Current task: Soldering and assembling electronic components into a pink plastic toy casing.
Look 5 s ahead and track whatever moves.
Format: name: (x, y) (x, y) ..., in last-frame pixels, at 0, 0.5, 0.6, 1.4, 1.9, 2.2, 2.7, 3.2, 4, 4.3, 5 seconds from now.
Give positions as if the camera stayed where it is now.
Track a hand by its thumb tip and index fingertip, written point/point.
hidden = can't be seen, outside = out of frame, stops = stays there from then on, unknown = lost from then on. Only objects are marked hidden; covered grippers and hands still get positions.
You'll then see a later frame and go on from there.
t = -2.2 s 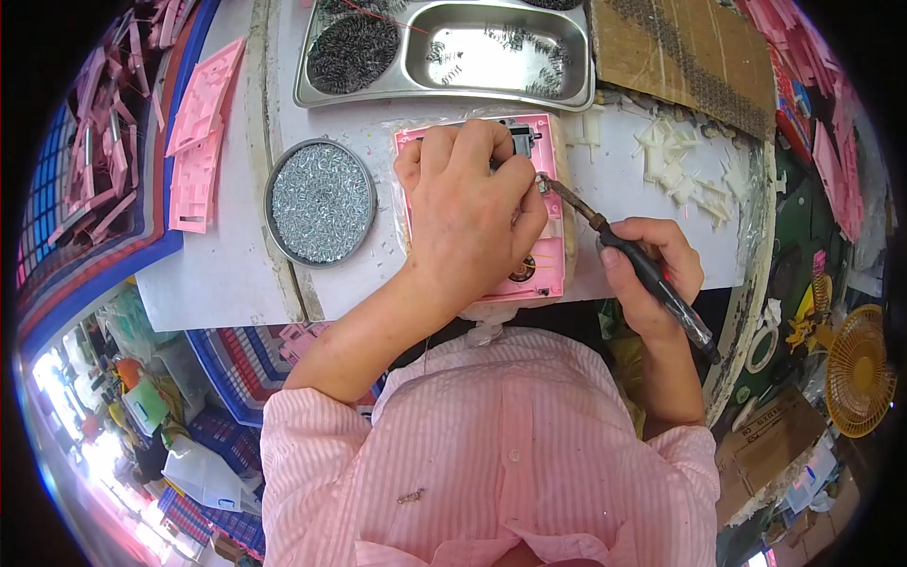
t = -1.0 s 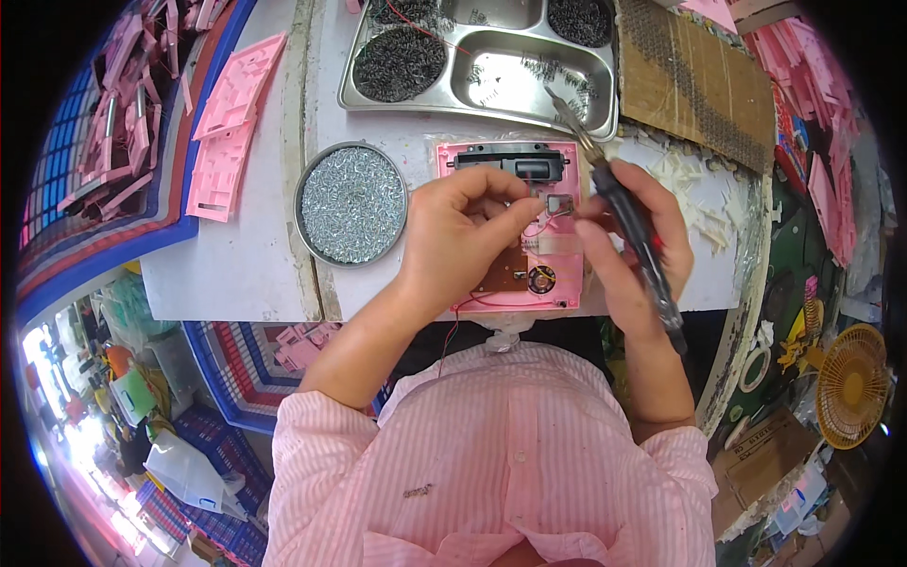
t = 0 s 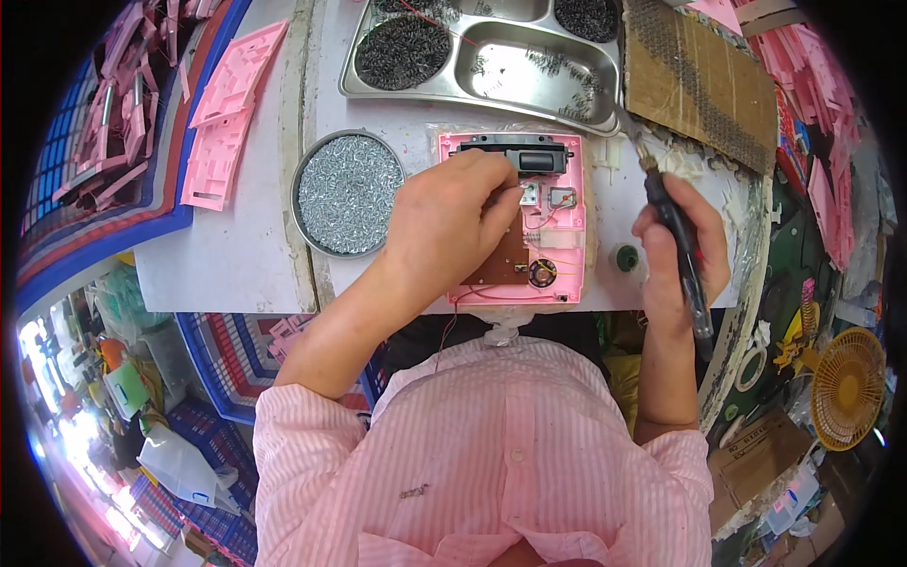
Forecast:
black-handled soldering iron: (673, 230) (624, 267) (622, 266) (618, 260) (628, 269) (624, 263) (620, 255) (626, 257) (691, 288) (686, 276) (598, 238)
left hand: (513, 192)/(505, 181) (509, 191)/(500, 188) (510, 192)/(500, 191) (511, 192)/(500, 191) (510, 190)/(502, 190) (510, 190)/(500, 189) (510, 188)/(501, 184) (509, 181)/(501, 180) (555, 270)/(557, 248) (542, 268)/(552, 249) (542, 257)/(537, 247)
right hand: (638, 227)/(665, 178) (600, 265)/(615, 235) (599, 262)/(612, 235) (595, 256)/(606, 228) (604, 263)/(606, 241) (602, 257)/(600, 233) (597, 247)/(596, 223) (603, 254)/(609, 226) (676, 289)/(692, 263) (661, 290)/(693, 257) (562, 248)/(585, 201)

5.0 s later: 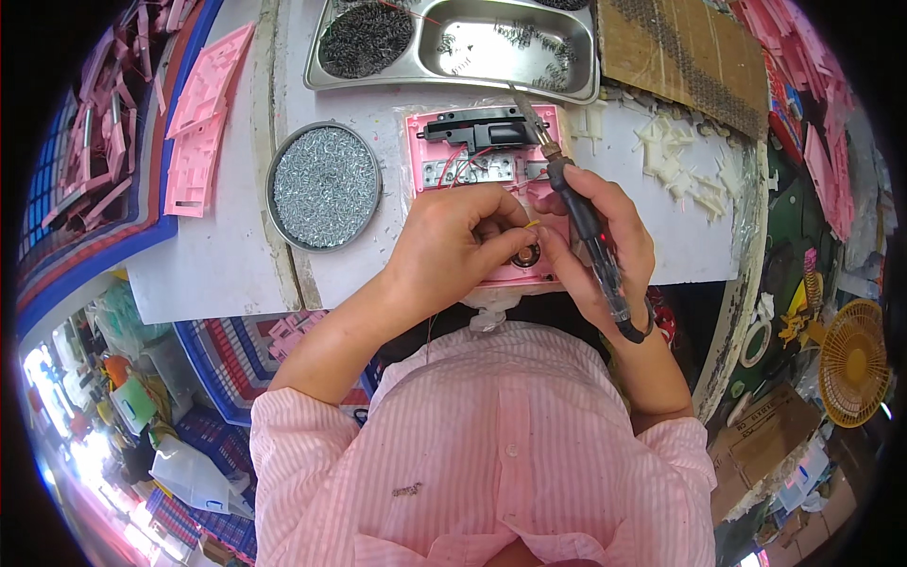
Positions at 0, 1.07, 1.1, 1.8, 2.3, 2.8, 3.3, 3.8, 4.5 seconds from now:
black-handled soldering iron: (580, 211) (670, 287) (665, 290) (633, 300) (647, 304) (640, 303) (707, 309) (811, 401) hidden
left hand: (523, 236)/(517, 226) (514, 242)/(517, 231) (515, 241)/(517, 229) (511, 244)/(515, 228) (519, 246)/(522, 231) (521, 249)/(531, 234) (510, 247)/(520, 229) (506, 241)/(513, 227) (513, 271)/(524, 240)
right hand: (543, 225)/(560, 172) (643, 285)/(661, 256) (638, 290)/(654, 262) (607, 301)/(615, 275) (624, 304)/(635, 277) (611, 304)/(619, 279) (699, 308)/(712, 284) (818, 369)/(818, 375) (549, 282)/(557, 245)

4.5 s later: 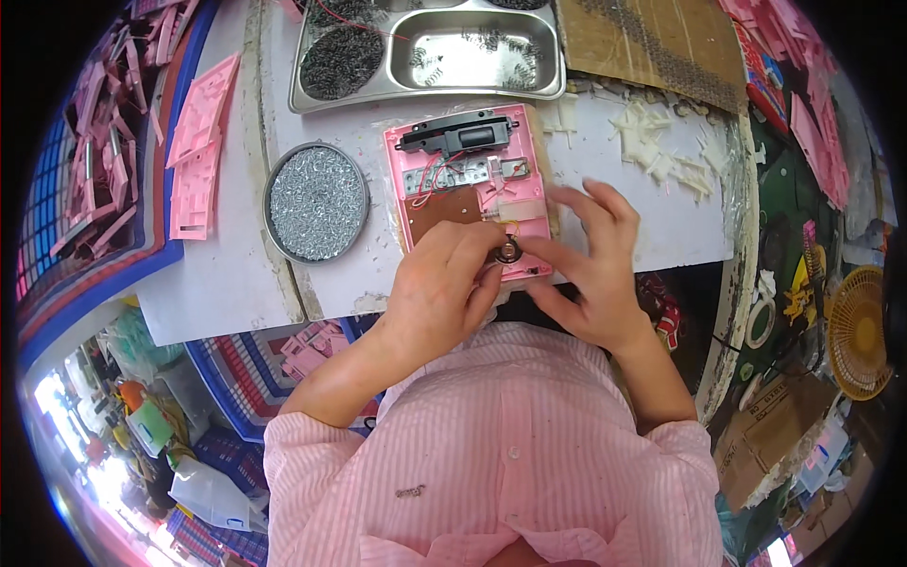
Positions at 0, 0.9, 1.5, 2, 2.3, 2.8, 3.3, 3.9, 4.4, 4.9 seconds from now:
pink plastic back cover with slot: hidden hidden hidden hidden hidden hidden hidden (718, 174) (606, 164) (656, 169)
left hand: (498, 268)/(505, 236) (492, 190)/(498, 168) (460, 203)/(467, 189) (452, 203)/(469, 186) (465, 246)/(479, 186) (435, 281)/(482, 195) (464, 282)/(510, 189) (448, 273)/(495, 180) (473, 228)/(493, 172) (504, 218)/(522, 167)
right hand: (536, 277)/(538, 239) (550, 185)/(552, 170) (522, 169)/(541, 168) (524, 174)/(536, 165) (549, 165)/(557, 155) outside unknown

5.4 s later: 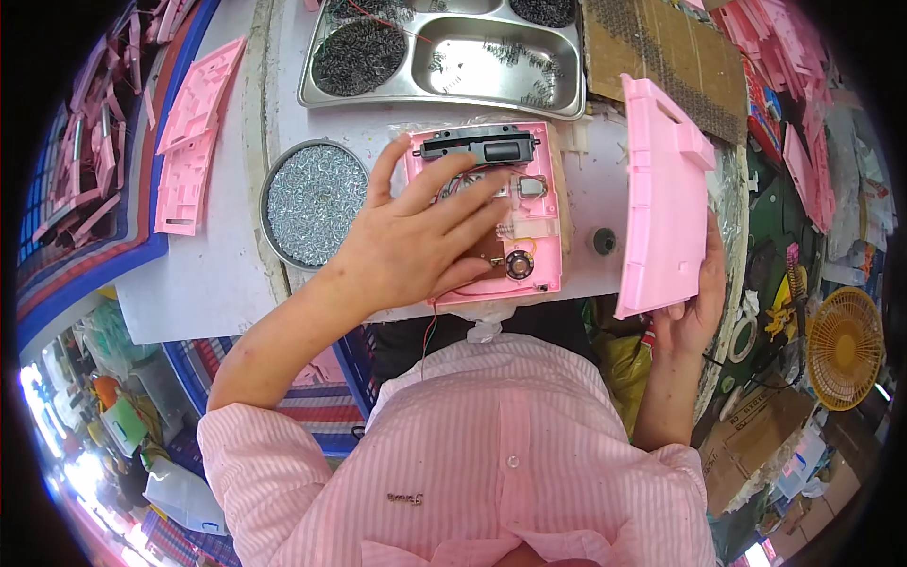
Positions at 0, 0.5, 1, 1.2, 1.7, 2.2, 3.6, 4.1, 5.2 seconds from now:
pink plastic back cover with slot: (663, 198) (520, 198) (483, 212) stops
grey electric screwdriver: hidden hidden hidden hidden outside (728, 58) (739, 338) (753, 333) (774, 272)
left hand: (473, 261)/(504, 197) (464, 266)/(423, 160) (439, 273)/(411, 219) (438, 274)/(419, 224) (337, 211)/(333, 206) (332, 193)/(318, 200) (307, 181)/(297, 187) (399, 250)/(393, 241) (492, 323)/(471, 313)
right hand: (714, 253)/(696, 207) (570, 261)/(599, 197) (540, 261)/(540, 195) (545, 263)/(532, 192) unknown

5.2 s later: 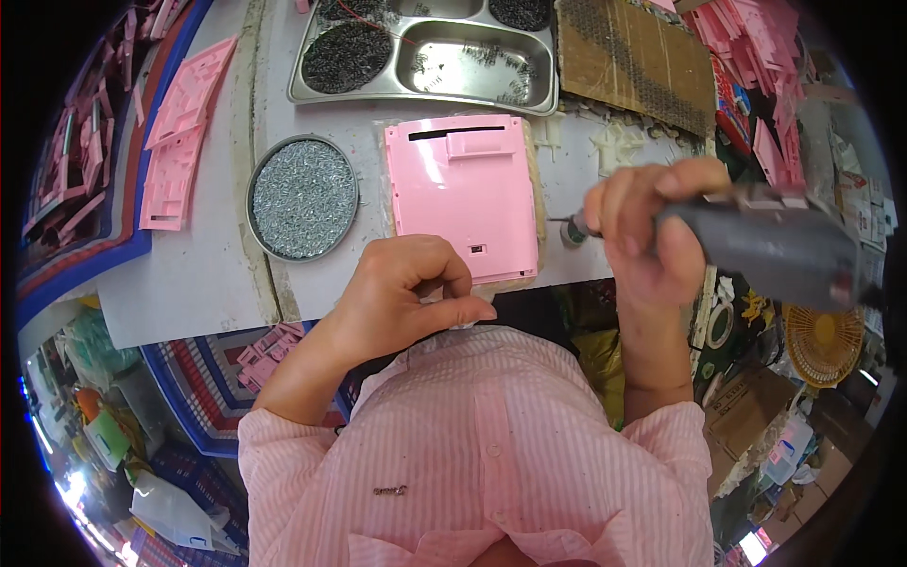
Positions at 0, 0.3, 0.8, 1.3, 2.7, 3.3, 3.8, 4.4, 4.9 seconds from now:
grey electric screwdriver: (744, 247) (714, 204) (701, 220) (747, 259) (644, 148) (645, 92) (638, 63) (539, 24) (606, 129)
left hand: (473, 308)/(453, 297) (465, 261)/(457, 259) (468, 242)/(471, 233) (500, 239)/(508, 229) (414, 227)/(403, 214) (305, 191)/(297, 190) (395, 247)/(393, 242) (407, 221)/(392, 213) (406, 222)/(399, 214)
right hand: (676, 236)/(666, 173) (626, 189)/(616, 140) (567, 186)/(588, 163) (672, 273)/(670, 194) (399, 184)/(425, 106) (449, 101)/(409, 55) (394, 80)/(406, 35) (355, 74)/(372, 55) (342, 182)/(357, 123)

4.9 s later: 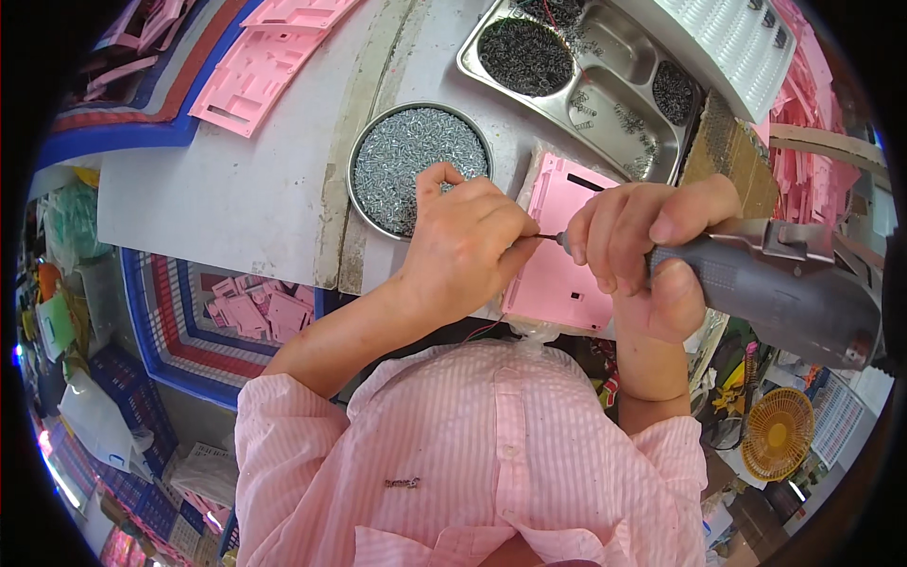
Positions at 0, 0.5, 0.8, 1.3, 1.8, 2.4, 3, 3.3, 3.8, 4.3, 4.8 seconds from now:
pink plastic back cover with slot: (561, 255) (561, 255) (561, 255) (561, 255) (561, 255) (272, 208) hidden hidden hidden hidden hidden
grey electric screwdriver: (751, 288) (708, 254) (701, 237) (755, 362) (682, 379) (804, 412) (799, 319) (795, 284) hidden hidden hidden
pink toy casing with circuit board: hidden hidden hidden hidden hidden hidden hidden hidden outside (572, 256) (554, 244)
left hand: (525, 245)/(525, 236) (446, 184)/(433, 186) (452, 193)/(437, 188) (516, 289)/(524, 282) (444, 232)/(460, 204) (241, 290)/(210, 270) (232, 236)/(214, 229) outside (427, 94)/(429, 57) (522, 333)/(535, 321) (516, 326)/(522, 319)
right hand: (675, 275)/(668, 213) (549, 224)/(585, 211) (554, 221)/(581, 200) (687, 417)/(684, 338) (553, 382)/(576, 351) (798, 470)/(818, 421) (769, 351)/(763, 289) (761, 320)/(791, 217) (554, 209)/(529, 129) (625, 247)/(612, 257) (600, 228)/(614, 237)

